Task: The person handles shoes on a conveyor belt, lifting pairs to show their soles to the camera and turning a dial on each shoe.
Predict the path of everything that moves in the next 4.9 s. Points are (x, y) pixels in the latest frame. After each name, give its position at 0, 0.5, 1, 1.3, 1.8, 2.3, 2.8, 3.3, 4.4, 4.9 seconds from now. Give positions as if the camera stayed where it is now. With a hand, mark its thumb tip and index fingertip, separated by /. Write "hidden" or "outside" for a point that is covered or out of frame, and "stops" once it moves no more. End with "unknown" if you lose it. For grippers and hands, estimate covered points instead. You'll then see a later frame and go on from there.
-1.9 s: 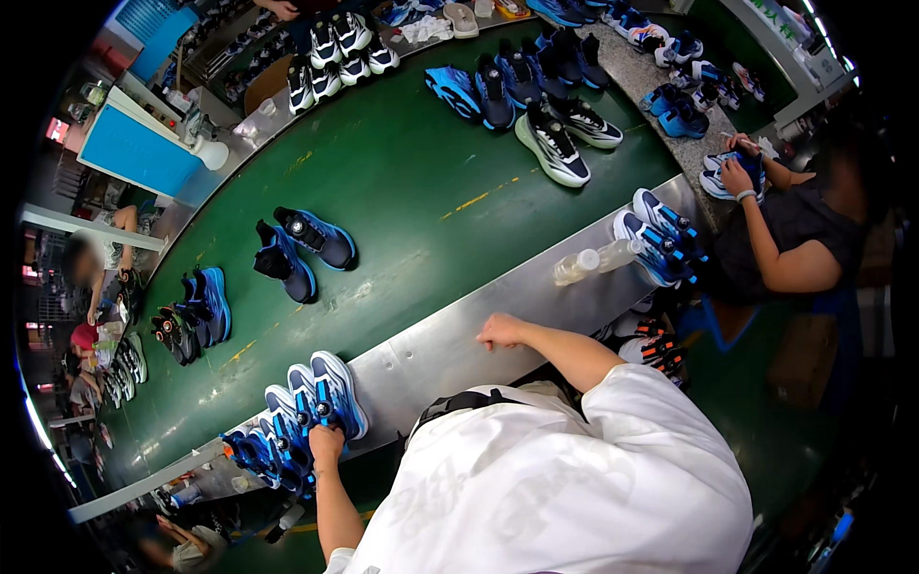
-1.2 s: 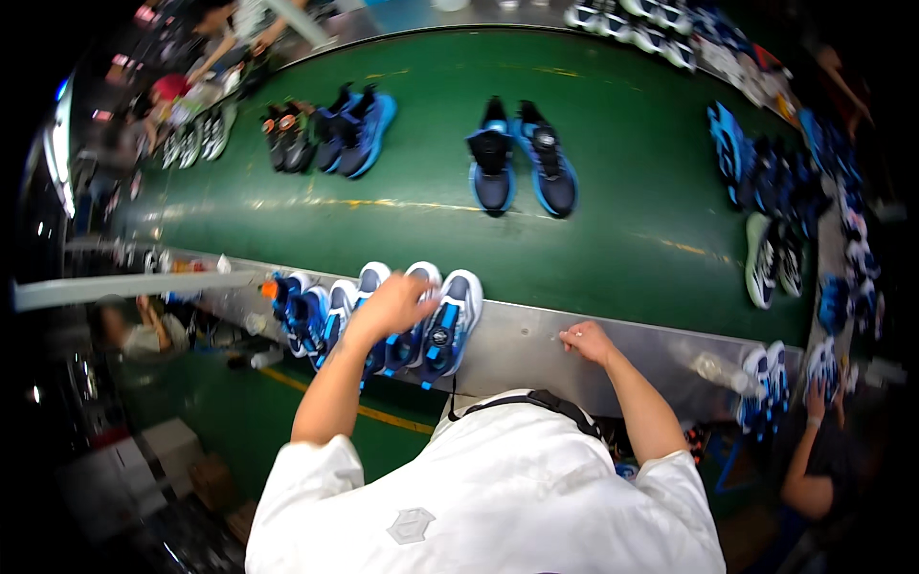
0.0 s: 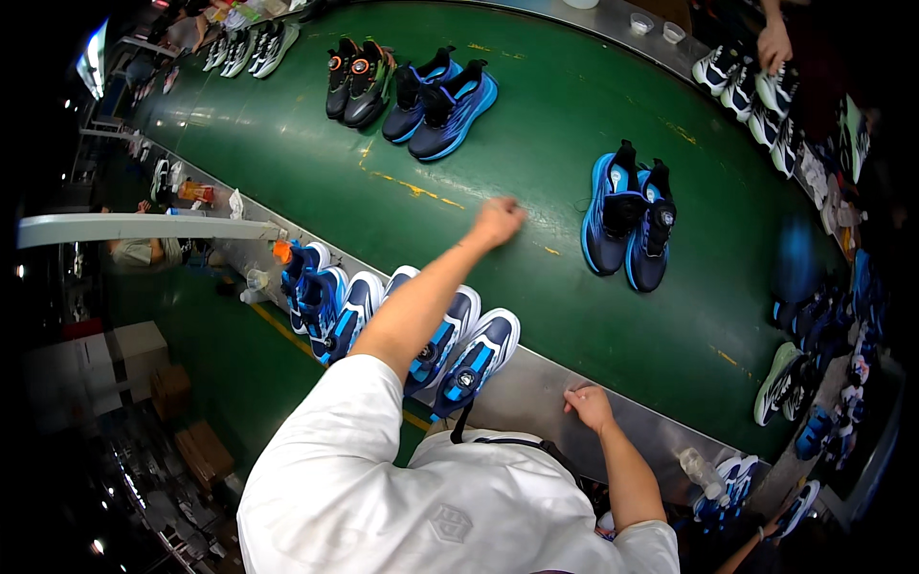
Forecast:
navy sneaker with blue sole: (454, 113) (471, 113) (555, 141) stops
left hand: (526, 209)/(516, 202) (425, 132)/(435, 140) (484, 154)/(488, 165) (476, 239)/(479, 232) (501, 382)/(502, 369) (510, 417)/(511, 399) (479, 439)/(470, 427) (476, 467)/(477, 461) (519, 417)/(509, 421) (490, 379)/(487, 402)
right hand: (568, 395)/(570, 410) (569, 395)/(568, 410) (564, 390)/(563, 404) (562, 384)/(560, 396) (564, 413)/(560, 415) (594, 438)/(588, 437) (617, 434)/(615, 441) (628, 431)/(634, 434) (613, 427)/(606, 434) (635, 465)/(630, 456)

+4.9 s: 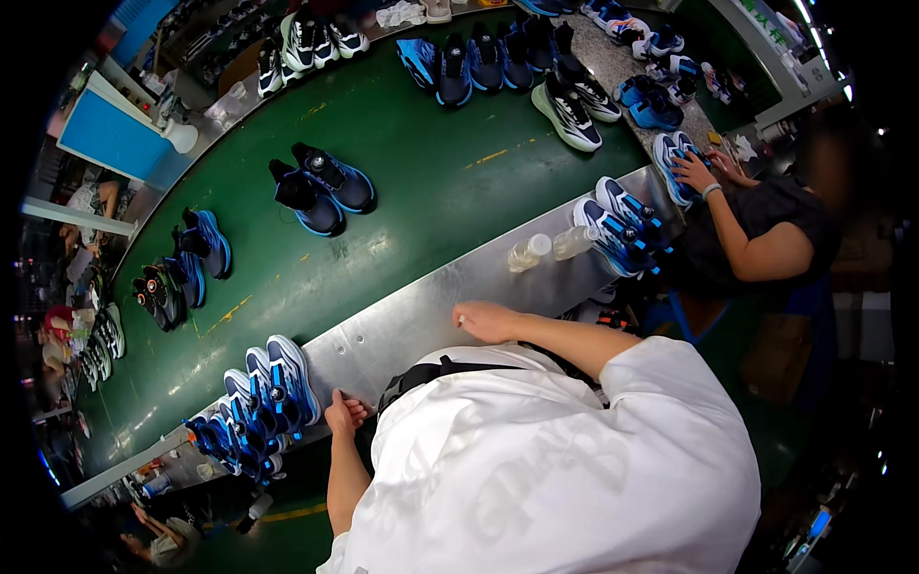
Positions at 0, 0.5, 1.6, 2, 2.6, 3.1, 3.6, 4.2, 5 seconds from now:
black sneaker with orange dial: (152, 301) (152, 301) (152, 301) (152, 301) (152, 301) (152, 301) (164, 303) (152, 310) (332, 308)
black sneaker with orange dial: (167, 296) (167, 296) (167, 296) (167, 296) (167, 296) (167, 296) (173, 285) (165, 293) (331, 352)
left hand: (336, 389)/(354, 404) (339, 386)/(362, 406) (346, 382)/(370, 398) (345, 383)/(369, 401) (354, 383)/(372, 401) (201, 317)/(200, 323) (173, 286)/(163, 270) (174, 303)/(166, 293) (376, 350)/(375, 332)
right hand: (462, 324)/(455, 323) (557, 248)/(556, 240) (460, 300)/(470, 300) (458, 310)/(471, 313) (451, 312)/(470, 311) (389, 333)/(387, 344) (386, 343)/(387, 353) (383, 338)/(385, 348) (410, 317)/(402, 295)

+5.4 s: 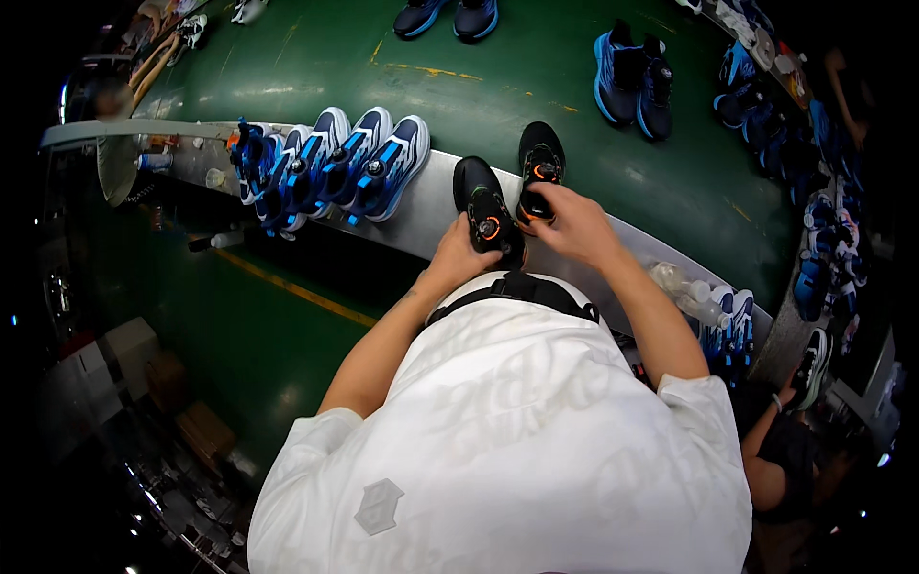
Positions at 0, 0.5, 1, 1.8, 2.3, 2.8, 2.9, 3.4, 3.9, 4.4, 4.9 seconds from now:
black sneaker with orange dial: (540, 172) (543, 176) (569, 202) (563, 192) stops
black sneaker with orange dial: (485, 210) (498, 199) (499, 191) (500, 190) (503, 202) (507, 198) stops
left hand: (493, 255)/(471, 213) (490, 235)/(478, 198) (493, 234)/(506, 214) (498, 237)/(479, 202) (484, 241)/(477, 216) (503, 236)/(487, 213) (501, 238)/(488, 213) (502, 240)/(489, 210) stops
right hand: (537, 227)/(536, 191) (561, 196)/(566, 161) (560, 254)/(564, 228) (490, 234)/(491, 219) (500, 243)/(508, 218) (517, 228)/(510, 212) (515, 228)/(507, 212) (503, 230)/(524, 226) (495, 225)/(526, 232) (502, 230)/(520, 222) (503, 233)/(512, 219)

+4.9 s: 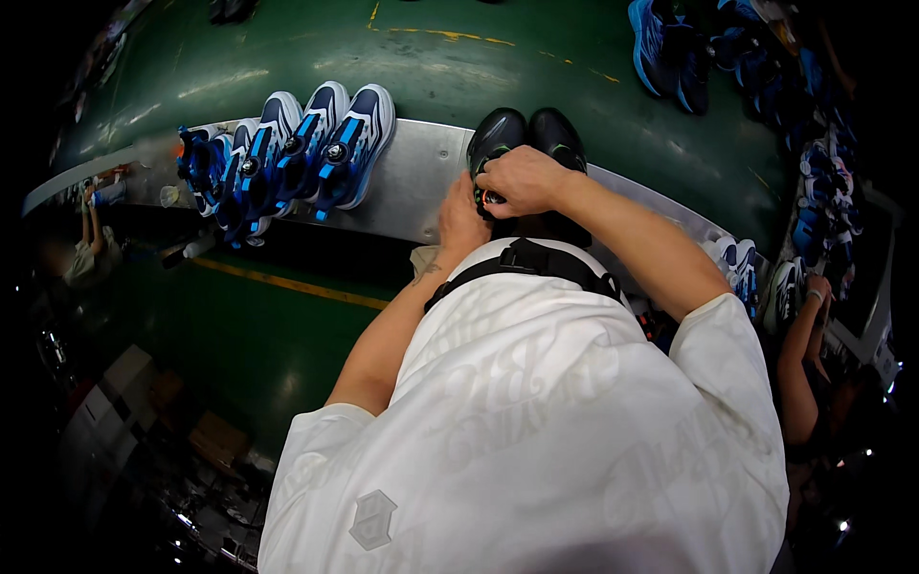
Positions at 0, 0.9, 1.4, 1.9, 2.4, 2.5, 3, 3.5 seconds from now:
black sneaker with orange dial: (557, 148) (557, 148) (557, 148) (557, 148) (562, 171) (561, 170) (544, 147) (540, 145)
black sneaker with orange dial: (494, 158) (499, 163) (501, 157) (494, 157) (476, 160) (477, 161) (463, 153) (463, 153)
left hand: (491, 203)/(469, 171) (492, 196)/(478, 178) (490, 201)/(474, 170) (488, 200)/(470, 168) (472, 200)/(456, 174) (468, 201)/(457, 175) (543, 201)/(549, 157) (535, 185)/(529, 141)
right hand: (492, 205)/(500, 188) (502, 219)/(515, 190) (513, 209)/(519, 182) (516, 204)/(523, 181) (601, 223)/(597, 169) (592, 223)/(592, 167) (556, 191)/(572, 150) (557, 187)/(565, 144)

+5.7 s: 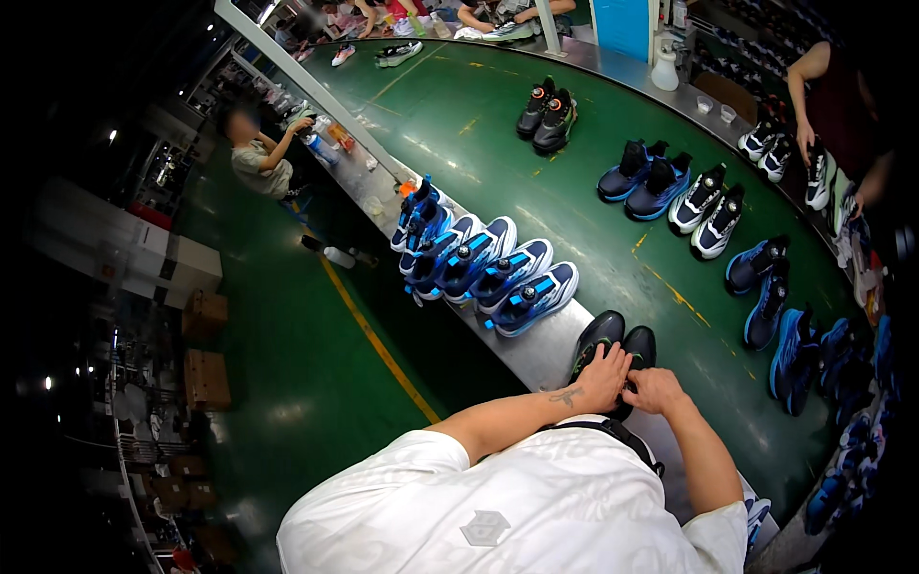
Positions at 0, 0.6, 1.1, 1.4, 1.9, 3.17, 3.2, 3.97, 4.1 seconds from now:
left hand: (616, 401)/(628, 355) (619, 391)/(627, 355) (612, 396)/(622, 356) (614, 394)/(622, 355) (615, 391)/(623, 355) (612, 393)/(612, 374) stops

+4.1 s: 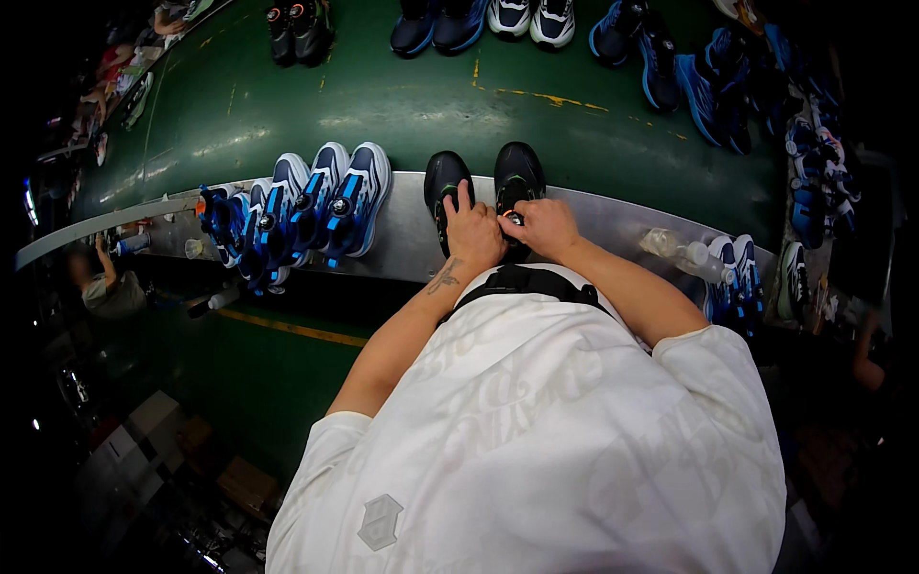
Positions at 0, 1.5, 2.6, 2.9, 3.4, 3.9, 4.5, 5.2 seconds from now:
black sneaker with orange dial: (518, 194) (518, 184) (480, 200) (484, 208) (483, 207) (450, 123) (294, 76) (272, 83)
black sneaker with orange dial: (447, 192) (447, 192) (429, 221) (433, 213) (431, 215) (431, 181) (269, 84) (248, 88)
left hand: (498, 231)/(488, 214) (508, 219)/(493, 199) (479, 269)/(488, 244) (491, 269)/(503, 245) (493, 269)/(488, 249) (400, 121)/(427, 119) (223, 51)/(248, 48) (212, 48)/(227, 48)
right hand: (501, 222)/(523, 221) (535, 225)/(531, 165) (508, 240)/(507, 185) (530, 221)/(523, 202) (535, 229)/(538, 243) (529, 228)/(529, 243) (484, 216)/(488, 233) (473, 216)/(475, 237)

